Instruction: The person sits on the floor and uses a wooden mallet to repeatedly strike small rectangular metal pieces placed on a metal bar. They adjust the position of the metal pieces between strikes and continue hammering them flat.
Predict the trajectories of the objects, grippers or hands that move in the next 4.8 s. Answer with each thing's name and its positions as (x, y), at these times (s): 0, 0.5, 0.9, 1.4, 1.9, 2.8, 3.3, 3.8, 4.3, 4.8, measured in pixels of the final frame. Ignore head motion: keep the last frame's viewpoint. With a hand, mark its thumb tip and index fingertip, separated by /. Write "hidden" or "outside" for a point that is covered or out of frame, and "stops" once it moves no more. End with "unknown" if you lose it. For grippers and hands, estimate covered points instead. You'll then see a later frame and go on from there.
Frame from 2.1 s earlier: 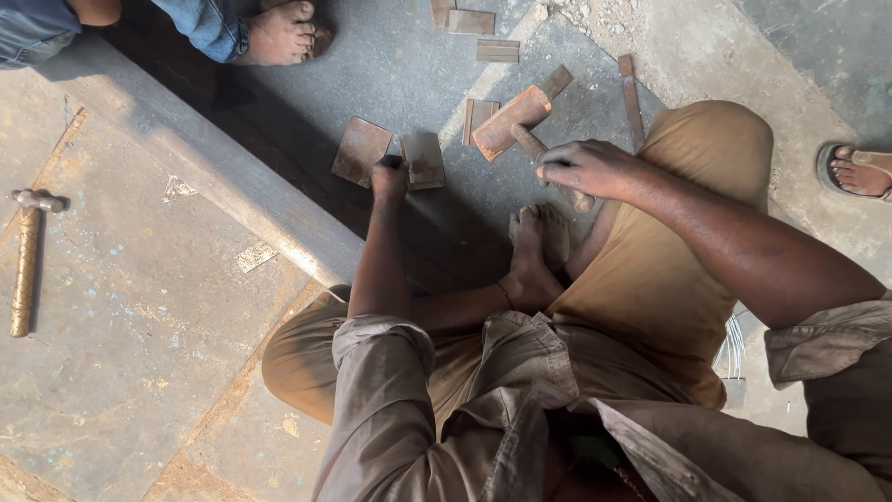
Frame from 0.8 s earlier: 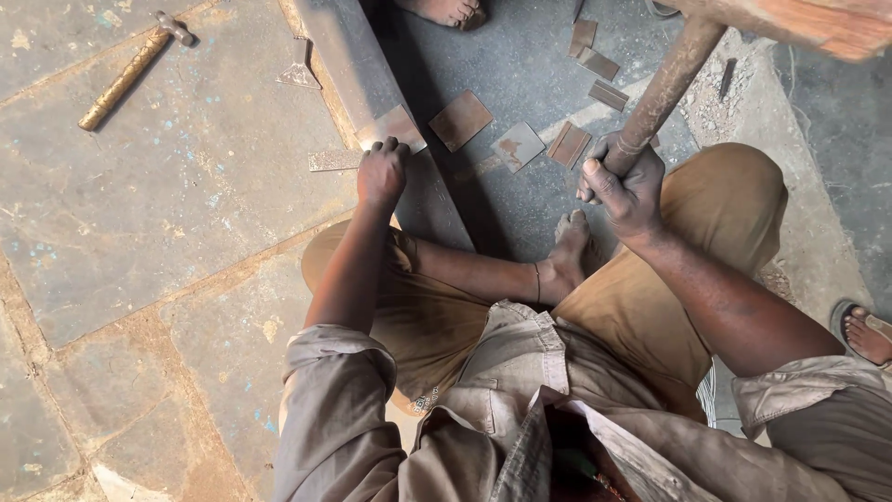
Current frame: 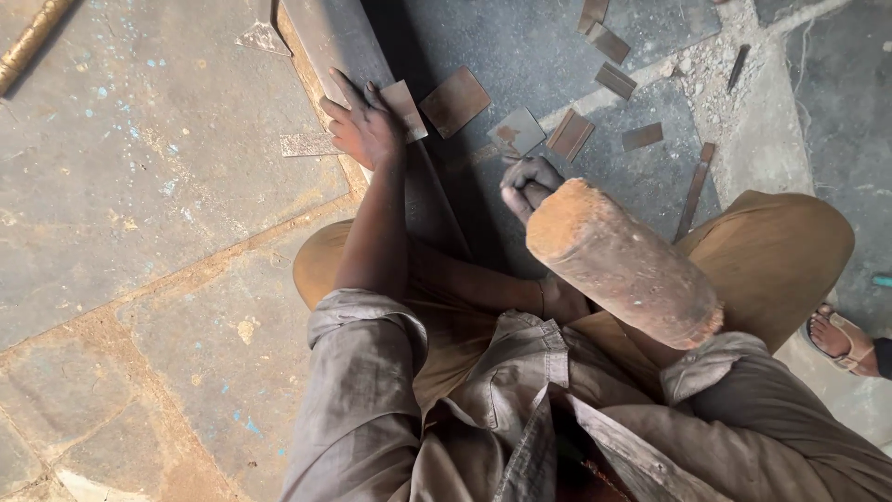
wooden mallet: (613, 255) (480, 81) (741, 102) (520, 89) (826, 45) (590, 43) (566, 58) (495, 132) (536, 133) (653, 106)
rusty rectangular metal plate: (399, 113) (397, 116) (397, 115) (388, 113) (393, 109) (391, 106) (390, 105) (394, 100) (412, 131) (387, 131)
left hand: (369, 85)/(330, 67) (367, 91)/(329, 72) (367, 86)/(327, 66) (357, 90)/(320, 75) (362, 84)/(323, 68) (365, 77)/(324, 56) (362, 76)/(320, 59) (372, 69)/(325, 53) (414, 110)/(404, 104) (339, 100)/(303, 92)
right hand: (526, 194)/(538, 184) (485, 188)/(494, 175) (564, 124)/(574, 125) (489, 199)/(500, 198) (609, 79)/(615, 92) (550, 139)/(557, 136) (538, 163)/(549, 161) (507, 226)/(515, 225) (524, 228)/(527, 231) (560, 215)/(570, 221)

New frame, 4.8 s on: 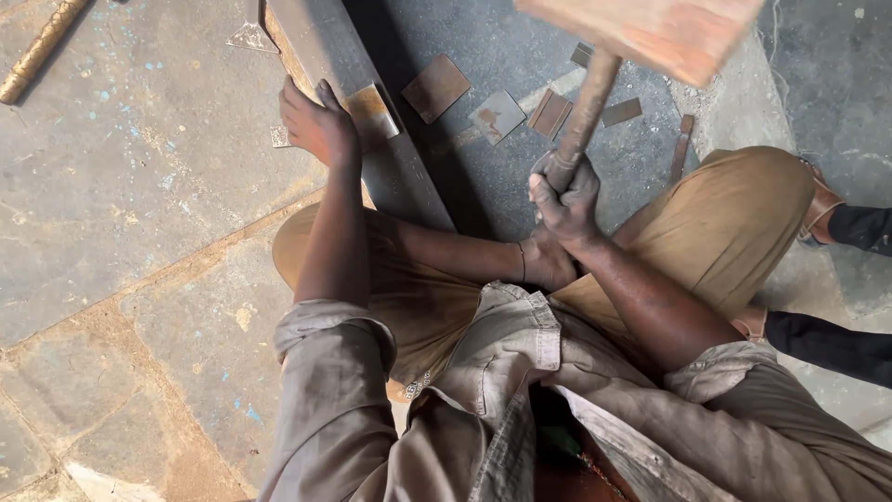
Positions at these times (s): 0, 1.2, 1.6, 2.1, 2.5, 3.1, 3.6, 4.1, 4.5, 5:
wooden mallet: (608, 59) (445, 58) (391, 66) (406, 68) (774, 46) (750, 12) (372, 19) (393, 79) (759, 166) (768, 68)
rusty rectangular metal plate: (371, 114) (368, 114) (371, 118) (370, 111) (364, 109) (354, 115) stops
left hand: (323, 86)/(289, 80) (321, 86)/(296, 93) (324, 84)/(302, 93) (325, 80)/(305, 92) (343, 89)/(320, 102) (346, 100)/(340, 116) (340, 96)/(329, 112) (342, 102)/(334, 114) (343, 105)/(335, 118) (341, 104)/(327, 120)
right hand: (530, 174)/(541, 179) (452, 161)/(467, 162) (432, 174)/(444, 176) (445, 170)/(461, 182) (597, 105)/(589, 72) (645, 86)/(608, 26) (456, 162)/(456, 152) (441, 181)/(456, 175) (613, 160)/(585, 109) (654, 98)/(634, 37)

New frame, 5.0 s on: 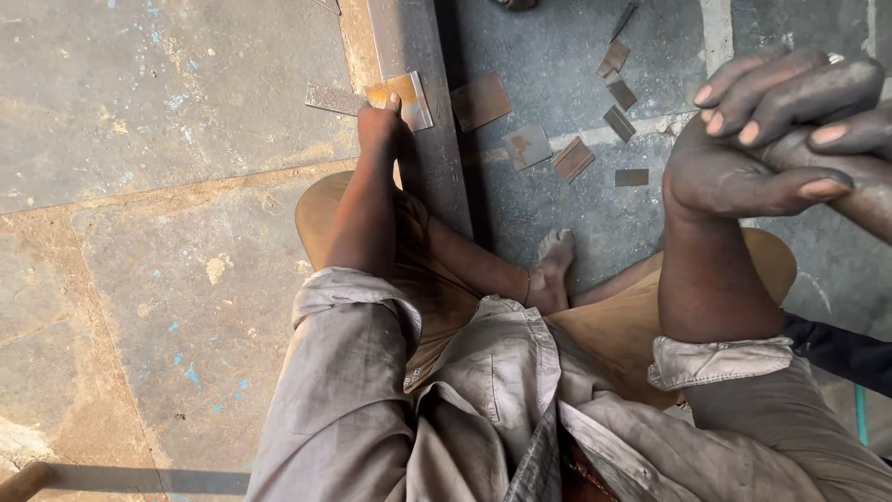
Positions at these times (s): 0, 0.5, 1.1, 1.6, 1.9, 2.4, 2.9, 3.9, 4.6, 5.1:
wooden mallet: (867, 195) (819, 114) (559, 71) (594, 167) (783, 194) (565, 86) (647, 131) (595, 118) (477, 112) (672, 195)
rusty rectangular metal plate: (400, 103) (399, 103) (390, 91) (427, 120) (435, 107) (436, 109) (438, 113) (424, 104) (416, 134) (407, 122)
left hand: (393, 89)/(370, 99) (395, 92)/(373, 102) (394, 85)/(378, 90) (392, 94)/(351, 80) (419, 67)/(384, 38) (420, 70)/(393, 37) (418, 72)/(385, 42) (427, 122)/(434, 102) (405, 109)/(394, 129) (405, 110)/(395, 130)
right hand: (761, 188)/(753, 133) (669, 142)/(675, 98) (508, 191)/(512, 192) (528, 184)/(533, 185) (656, 163)/(677, 150) (526, 183)/(535, 183) (553, 170)/(552, 171) (558, 192)/(566, 192) (474, 221)/(485, 219) (538, 177)/(551, 181)

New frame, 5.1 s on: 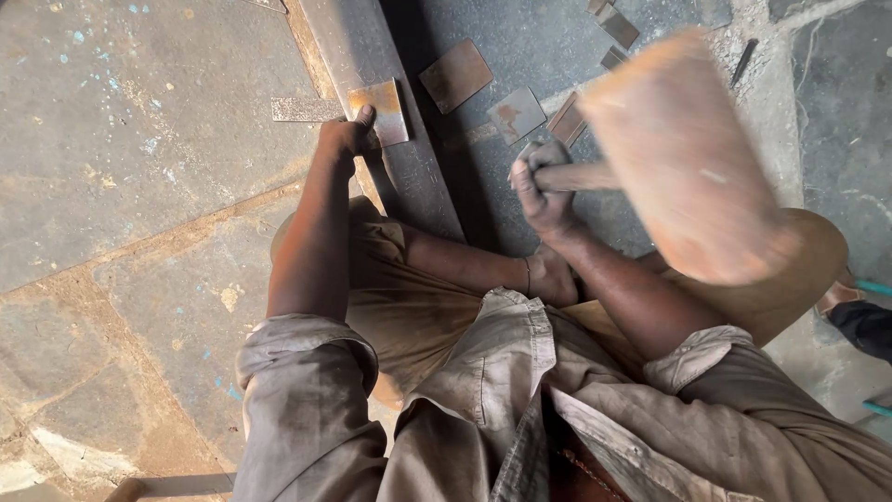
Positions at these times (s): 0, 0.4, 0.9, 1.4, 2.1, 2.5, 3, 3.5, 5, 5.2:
wooden mallet: (669, 167) (695, 71) (429, 64) (429, 59) (453, 111) (822, 217) (817, 253) (847, 233) (519, 129) (537, 205)
rusty rectangular metal plate: (379, 114) (375, 109) (372, 108) (375, 108) (375, 111) (377, 111) (378, 109) (381, 109) (375, 93) (398, 98)
left hand: (372, 103)/(369, 125) (371, 92)/(375, 124) (354, 95)/(365, 117) (352, 105)/(348, 119) (355, 107)/(363, 119) (358, 106)/(364, 117) (359, 108)/(358, 119) (360, 107)/(364, 118) (377, 99)/(352, 69) (388, 89)/(350, 75)
right hand: (514, 168)/(531, 169) (538, 162)/(547, 154) (489, 179)/(506, 162) (484, 164)/(503, 151) (476, 206)/(491, 192) (607, 221)/(603, 192) (598, 215)/(601, 181) (632, 198)/(645, 143) (477, 230)/(484, 222) (444, 218)/(452, 216)

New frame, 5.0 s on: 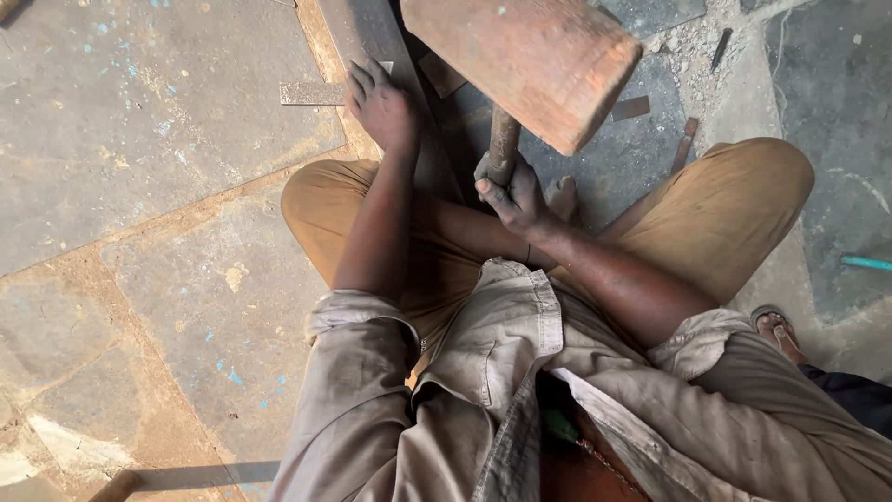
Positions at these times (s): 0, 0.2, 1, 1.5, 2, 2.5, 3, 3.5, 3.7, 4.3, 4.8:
wooden mallet: (516, 81) (535, 168) (606, 64) (820, 52) (558, 33) (522, 29) (809, 74) outside (656, 55) (550, 59) (575, 74)
rusty rectangular metal plate: (379, 72) (400, 80) (404, 88) (404, 78) (408, 77) (408, 77) (414, 74) (412, 73) (411, 72) (411, 71) (418, 108)
left hand: (381, 79)/(357, 50) (392, 70)/(356, 58) (387, 33)/outside (378, 39)/(349, 10) (384, 42)/(358, 5) (387, 39)/(360, 8) (391, 31)/(362, 5) (394, 31)/(362, 3) (390, 25)/outside (394, 26)/outside (441, 82)/(411, 58)
right hand: (478, 181)/(484, 177) (445, 183)/(454, 183) (545, 142)/(553, 149) (774, 59)/(763, 42) (530, 145)/(534, 144) (479, 131)/(480, 130) (661, 33)/(655, 45) (661, 51)/(660, 63) (564, 41)/(560, 59) (515, 160)/(518, 164) (540, 180)/(545, 189)

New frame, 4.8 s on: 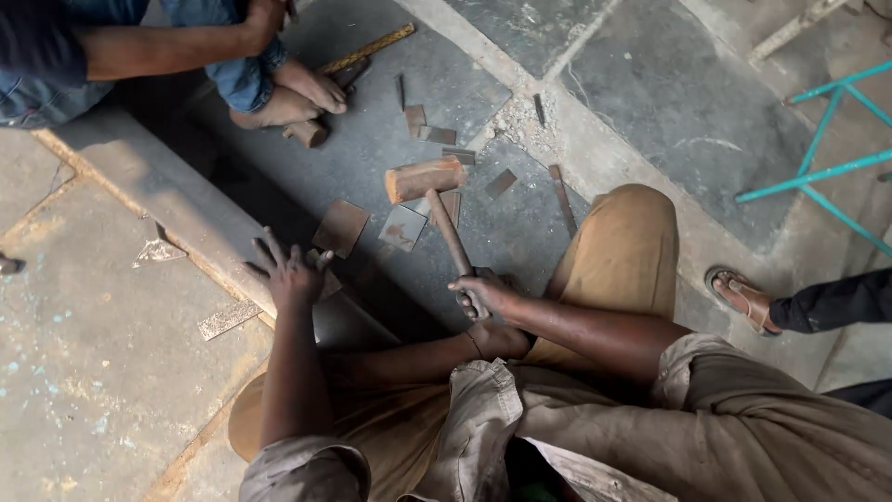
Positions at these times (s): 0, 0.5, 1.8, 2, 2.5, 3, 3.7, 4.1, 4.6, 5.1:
wooden mallet: (431, 194) (315, 135) (540, 258) (301, 252) (300, 243) (406, 170) (314, 254) (442, 216) (359, 221) (293, 226)
rusty rectangular metal plate: (323, 280) (289, 284) (288, 288) (293, 288) (287, 285) (286, 282) (281, 280) (282, 277) stops
left hand: (331, 251)/(298, 245) (303, 294)/(309, 291) (279, 285)/(287, 306) (278, 283)/(287, 304) (279, 279)/(287, 302) (278, 280)/(286, 302) (273, 274)/(288, 299) stops
right hand: (453, 285)/(462, 288) (413, 280)/(418, 284) (382, 259)/(410, 261) (372, 295)/(379, 280) (356, 314)/(370, 308) (352, 263)/(367, 256) (378, 315)/(392, 312) (389, 280)/(391, 260) (509, 152)/(453, 135) (451, 137)/(414, 114)

